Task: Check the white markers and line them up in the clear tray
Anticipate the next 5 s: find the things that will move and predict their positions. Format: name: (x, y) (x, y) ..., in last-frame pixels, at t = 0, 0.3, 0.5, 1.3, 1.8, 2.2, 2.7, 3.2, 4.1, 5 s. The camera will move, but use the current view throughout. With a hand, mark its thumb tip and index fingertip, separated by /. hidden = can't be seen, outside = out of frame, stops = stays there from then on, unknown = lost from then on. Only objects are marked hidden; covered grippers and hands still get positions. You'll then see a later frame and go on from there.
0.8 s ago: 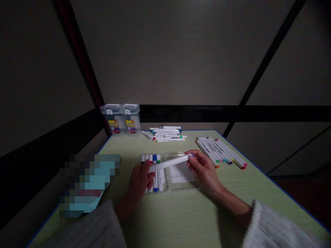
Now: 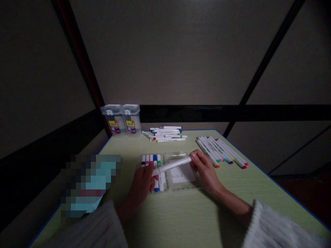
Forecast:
right hand: (191, 154)/(193, 163) (191, 153)/(196, 166) (192, 153)/(197, 167) (190, 154)/(187, 157) (190, 153)/(194, 166) (189, 154)/(195, 168) (189, 156)/(186, 152) (189, 155)/(188, 159) (189, 154)/(197, 170) (190, 153)/(198, 170)

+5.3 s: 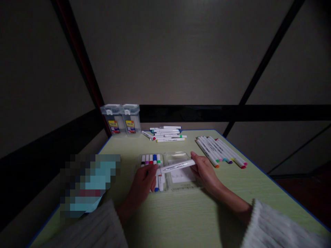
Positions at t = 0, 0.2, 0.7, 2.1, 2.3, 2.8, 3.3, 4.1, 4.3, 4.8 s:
left hand: (159, 164)/(156, 179) (160, 165)/(156, 179) (161, 167)/(161, 174) (159, 164)/(159, 166) (157, 162)/(157, 166) (158, 162)/(157, 165) (160, 168)/(157, 163) (156, 160)/(159, 169) stops

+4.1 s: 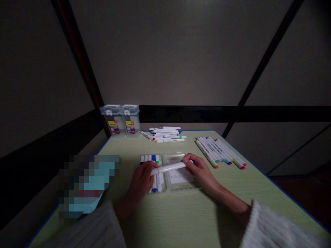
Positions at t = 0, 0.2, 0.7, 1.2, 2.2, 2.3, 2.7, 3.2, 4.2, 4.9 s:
left hand: (155, 160)/(158, 169) (155, 161)/(158, 169) (156, 162)/(158, 170) (157, 164)/(158, 169) (160, 168)/(158, 169) (159, 167)/(158, 171) (156, 163)/(158, 170) (154, 161)/(155, 169) (161, 170)/(155, 173) (155, 161)/(152, 172)
right hand: (183, 158)/(185, 166) (181, 159)/(184, 164) (182, 159)/(184, 163) (183, 158)/(184, 163) (184, 156)/(185, 163) (184, 156)/(185, 163) (186, 156)/(184, 163) (184, 158)/(185, 160) (187, 154)/(190, 170) (185, 160)/(184, 159)

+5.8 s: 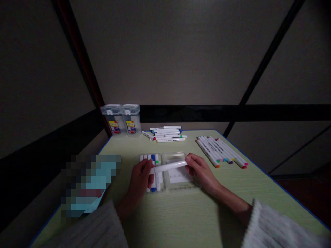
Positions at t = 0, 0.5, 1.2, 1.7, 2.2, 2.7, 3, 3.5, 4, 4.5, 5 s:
right hand: (185, 157)/(188, 168) (185, 157)/(187, 166) (185, 157)/(186, 162) (185, 157)/(186, 161) (185, 157)/(187, 164) (185, 158)/(184, 159) (185, 158)/(186, 162) (186, 157)/(185, 160) (184, 160)/(185, 163) (184, 158)/(187, 167) (184, 159)/(184, 162)

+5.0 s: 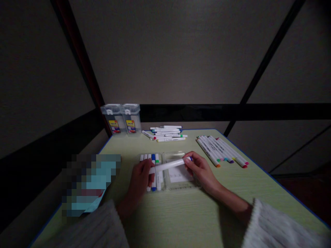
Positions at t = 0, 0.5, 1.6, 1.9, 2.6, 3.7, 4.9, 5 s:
white marker with dark blue ends: (169, 165) (169, 167) (169, 167) (169, 164) (169, 165) (168, 163) (161, 169) (160, 170)
left hand: (152, 159)/(155, 167) (154, 159)/(156, 169) (152, 160)/(155, 171) (152, 159)/(155, 169) (152, 160)/(155, 170) (153, 160)/(151, 165) (157, 162)/(151, 150) (157, 163)/(154, 151)
right hand: (184, 158)/(185, 161) (186, 157)/(191, 169) (186, 157)/(191, 169) (186, 158)/(185, 157) (185, 157)/(187, 162) (184, 158)/(186, 164) (170, 195)/(163, 180) (168, 198)/(161, 182)

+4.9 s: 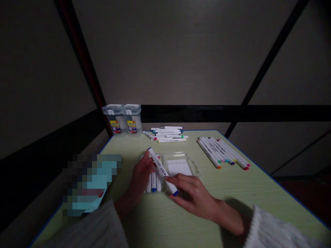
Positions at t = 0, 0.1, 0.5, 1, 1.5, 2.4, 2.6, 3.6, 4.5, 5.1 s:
white marker with dark blue ends: (162, 170) (161, 171) (159, 171) (161, 171) (160, 176) (161, 173) (162, 173) (164, 168) (164, 164) (190, 146)
left hand: (158, 163)/(152, 150) (158, 164)/(155, 151) (158, 165)/(157, 152) (159, 168)/(159, 155) (158, 167)/(159, 155) (158, 168)/(162, 158) (158, 168)/(161, 156) (160, 167)/(162, 154) (159, 169)/(159, 157) (160, 169)/(160, 162)
right hand: (171, 197)/(164, 181) (169, 199)/(162, 183) (164, 201)/(158, 183) (165, 197)/(158, 181) (165, 202)/(156, 185) (162, 199)/(154, 185) (162, 199)/(154, 186) (162, 193)/(155, 180) (161, 193)/(156, 181) (191, 158)/(185, 157)

